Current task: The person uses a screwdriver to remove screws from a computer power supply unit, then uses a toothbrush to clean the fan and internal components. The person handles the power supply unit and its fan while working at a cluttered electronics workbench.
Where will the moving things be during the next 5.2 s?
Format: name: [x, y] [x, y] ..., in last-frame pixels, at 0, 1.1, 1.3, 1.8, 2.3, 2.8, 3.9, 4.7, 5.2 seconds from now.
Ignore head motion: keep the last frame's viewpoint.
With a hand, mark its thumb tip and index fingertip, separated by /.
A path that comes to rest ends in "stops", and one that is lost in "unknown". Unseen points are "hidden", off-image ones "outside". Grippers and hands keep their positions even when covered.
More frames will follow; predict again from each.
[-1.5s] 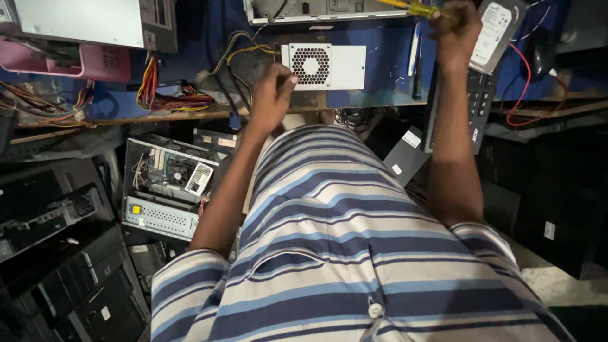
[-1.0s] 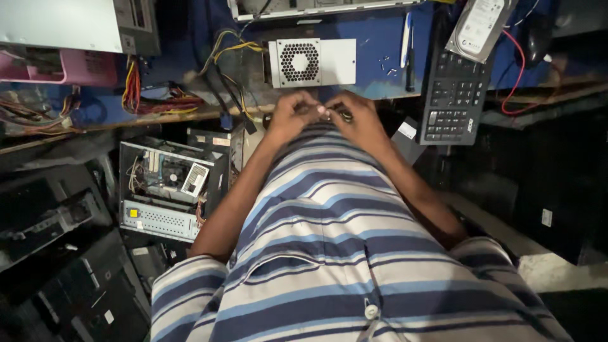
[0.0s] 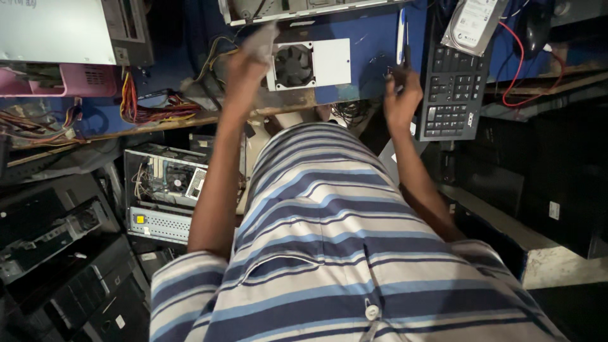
square honeycomb fan grille: [260, 44] [231, 86] stops
black cooling fan: [294, 65] [282, 66] [289, 65] [307, 64] [280, 73] [294, 74] [281, 91] [289, 95] [260, 77]
grey metal power supply cover: [314, 64] [300, 62] [303, 63] [315, 64] [284, 86] [290, 98] [312, 106] [322, 109] [310, 103]
left hand: [274, 70]/[266, 36] [236, 103]/[214, 86] [235, 108]/[211, 90] [270, 108]/[275, 95] [261, 91]/[268, 84] [268, 85]/[279, 79] [301, 110]/[271, 71] [304, 114]/[276, 71] [257, 79]/[257, 71]
right hand: [390, 74]/[395, 69] [294, 98]/[285, 36] [299, 95]/[290, 38] [310, 94]/[302, 33] [275, 103]/[274, 61] [289, 95]/[288, 75] [316, 81]/[303, 75] [318, 88]/[308, 78] [315, 94]/[301, 75]

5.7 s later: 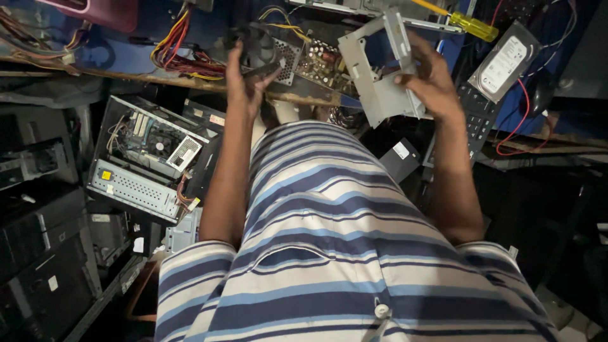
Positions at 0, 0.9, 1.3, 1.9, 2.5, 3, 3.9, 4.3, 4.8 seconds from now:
black cooling fan: [253, 48] [260, 58] [261, 60] [260, 61] [279, 80] [278, 76] [273, 82] [275, 80] [284, 78]
grey metal power supply cover: [383, 72] [376, 77] [364, 59] [353, 66] stops
white and blue toothbrush: [438, 49] [438, 49] [438, 49] [438, 49] [439, 54] [459, 55] [325, 93] [308, 87] [307, 81]
left hand: [235, 49]/[243, 44] [270, 92]/[249, 70] [273, 90]/[251, 66] [275, 90]/[248, 39] [260, 74]/[277, 77] [254, 67]/[285, 74] [286, 103]/[254, 60] [293, 104]/[255, 58] [302, 104]/[263, 56]
right hand: [397, 84]/[401, 35] [378, 105]/[398, 52] [349, 93]/[338, 65] [340, 100]/[339, 77] [431, 64]/[441, 66] [456, 65]/[457, 68] [341, 104]/[341, 96] [332, 97]/[329, 91] [331, 94]/[326, 95]

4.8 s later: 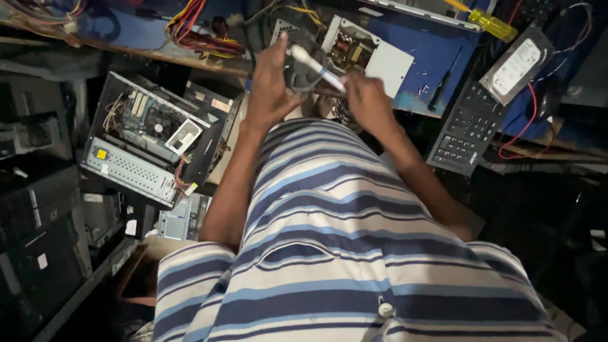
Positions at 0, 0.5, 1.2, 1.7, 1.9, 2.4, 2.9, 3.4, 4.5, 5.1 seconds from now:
black cooling fan: [300, 67] [294, 59] [293, 62] [294, 63] [297, 62] [297, 63] [292, 57] [299, 57] [308, 62] [310, 64]
white and blue toothbrush: [324, 72] [320, 92] [327, 99] [336, 93] [315, 75] [331, 90] [330, 85] [331, 84] [341, 94] [339, 100]
left hand: [314, 96]/[281, 42] [266, 54]/[294, 55] [270, 53]/[296, 49] [270, 56]/[293, 54] [273, 56]/[299, 58] [270, 53]/[293, 53] [270, 49]/[299, 51] [270, 52]/[296, 51] [313, 95]/[280, 39] [320, 99]/[289, 39]
right hand: [346, 87]/[340, 88] [338, 101]/[336, 98] [349, 100]/[348, 96] [349, 97]/[347, 95] [336, 82]/[336, 83] [351, 94]/[349, 100] [343, 105]/[342, 110] [347, 96]/[348, 95] [363, 101]/[361, 102] [353, 99]/[349, 97]

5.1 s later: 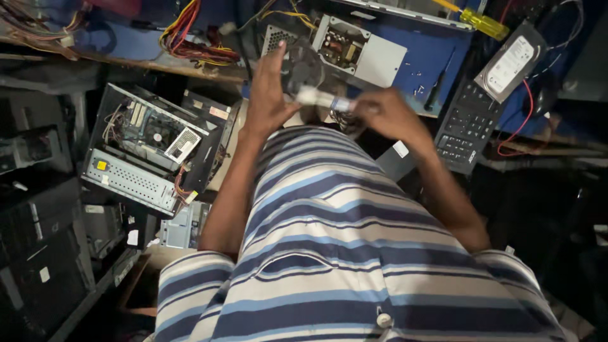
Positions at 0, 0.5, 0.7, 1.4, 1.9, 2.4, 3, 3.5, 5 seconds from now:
square honeycomb fan grille: [276, 40] [276, 40] [276, 40] [276, 40] [288, 48] [281, 55] [313, 76] [331, 56] [408, 93]
black cooling fan: [301, 70] [302, 68] [296, 69] [304, 47] [370, 31] [370, 31] [370, 31] [370, 31] hidden
white and blue toothbrush: [335, 103] [346, 91] [344, 97] [351, 104] [372, 99] [373, 111] [370, 108] [447, 116] [411, 118]
left hand: [316, 102]/[282, 43] [304, 97]/[279, 39] [306, 98]/[276, 40] [318, 59]/[268, 27] [279, 79]/[280, 23] [266, 78]/[293, 47] [272, 118]/[315, 73] [323, 117]/[311, 24] [348, 144]/[386, 37]
right hand: [349, 101]/[346, 99] [361, 99]/[360, 102] [358, 118]/[358, 122] [364, 117]/[362, 125] [383, 113]/[378, 122] [382, 126]/[376, 134] [374, 133]/[370, 134] [436, 127]/[428, 127] [438, 124]/[445, 116]

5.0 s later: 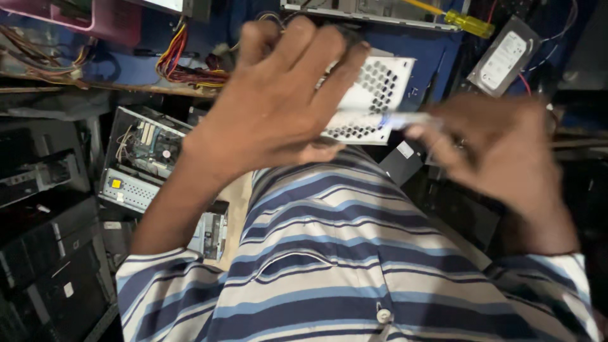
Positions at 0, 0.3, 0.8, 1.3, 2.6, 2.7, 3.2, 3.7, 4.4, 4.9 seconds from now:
square honeycomb fan grille: [361, 98] [353, 95] [352, 85] [351, 90] [298, 82] [299, 86] [334, 91] [318, 85] [334, 87] [321, 72]
white and blue toothbrush: [389, 120] [397, 99] [389, 115] [401, 89] [374, 119] [355, 162] [378, 88] [375, 131] [391, 108] [384, 112]
left hand: [327, 149]/[344, 47] [324, 140]/[342, 47] [319, 129]/[334, 38] [316, 120]/[328, 42] [284, 174]/[312, 40] [292, 154]/[322, 37] [323, 164]/[344, 56] [298, 164]/[326, 52] [305, 169]/[339, 50] [317, 122]/[296, 23]
right hand: [414, 124]/[423, 115] [418, 117]/[425, 105] [418, 113]/[422, 108] [422, 111]/[424, 107] [381, 145]/[381, 149] [380, 147]/[379, 151] [389, 139]/[380, 143] [380, 144]/[374, 144] [381, 149]/[379, 155] [424, 113]/[423, 113]

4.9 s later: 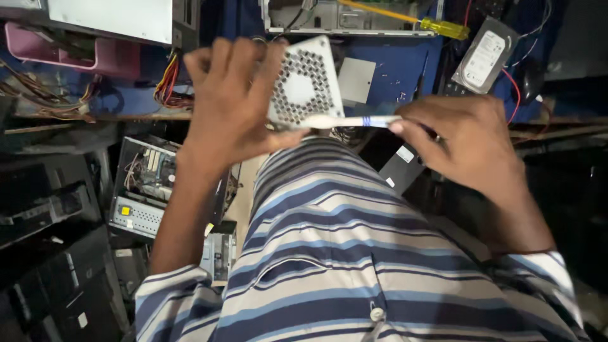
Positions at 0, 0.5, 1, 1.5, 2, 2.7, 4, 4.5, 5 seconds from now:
square honeycomb fan grille: [299, 88] [303, 107] [273, 83] [257, 90] [257, 90] [257, 90] [257, 90] [257, 90] hidden
black cooling fan: hidden [326, 62] [326, 62] [323, 72] [301, 63] [271, 56] [279, 65] [260, 62] [255, 71]
white and blue toothbrush: [369, 122] [349, 148] [394, 105] [386, 93] [331, 88] [310, 88] [328, 101] [320, 129] [307, 100]
left hand: [306, 134]/[278, 45] [287, 151]/[276, 81] [286, 109]/[264, 59] [318, 96]/[327, 43] [319, 76]/[298, 48] [291, 63]/[269, 43] [302, 80]/[266, 35] [266, 65]/[258, 50] [231, 66]/[243, 60]
right hand: [406, 121]/[407, 121] [382, 134]/[383, 131] [394, 117]/[397, 113] [393, 108]/[387, 108] [341, 109]/[339, 99] [325, 115]/[319, 97] [348, 123]/[341, 114] [341, 135]/[336, 128] [321, 111]/[319, 108]

